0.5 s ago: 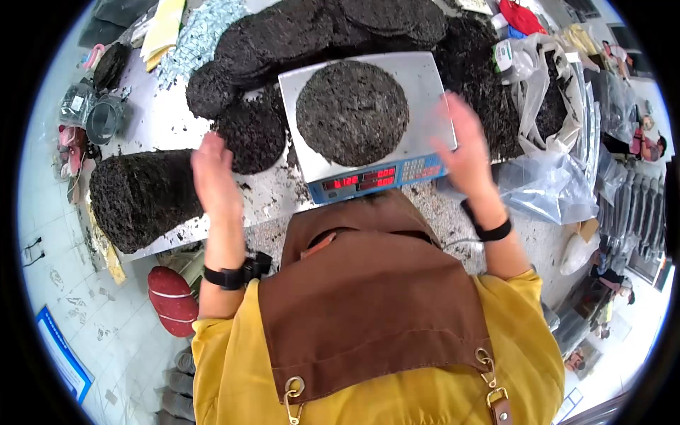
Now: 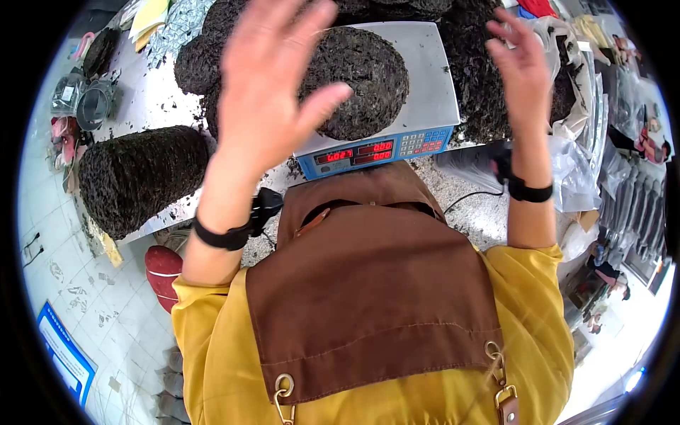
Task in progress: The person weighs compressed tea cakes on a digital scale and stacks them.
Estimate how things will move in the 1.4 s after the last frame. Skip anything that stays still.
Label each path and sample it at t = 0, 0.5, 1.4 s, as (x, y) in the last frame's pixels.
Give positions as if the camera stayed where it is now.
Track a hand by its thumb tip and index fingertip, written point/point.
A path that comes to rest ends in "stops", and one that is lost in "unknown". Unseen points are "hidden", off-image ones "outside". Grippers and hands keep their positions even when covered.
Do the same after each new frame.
round dark compressed tea cake: (352, 83) (286, 35) (149, 105)
left hand: (350, 89)/(334, 7) (282, 127)/(260, 90) (181, 133)/(186, 118)
right hand: (490, 48)/(498, 18) (353, 42)/(352, 38) (264, 58)/(269, 46)

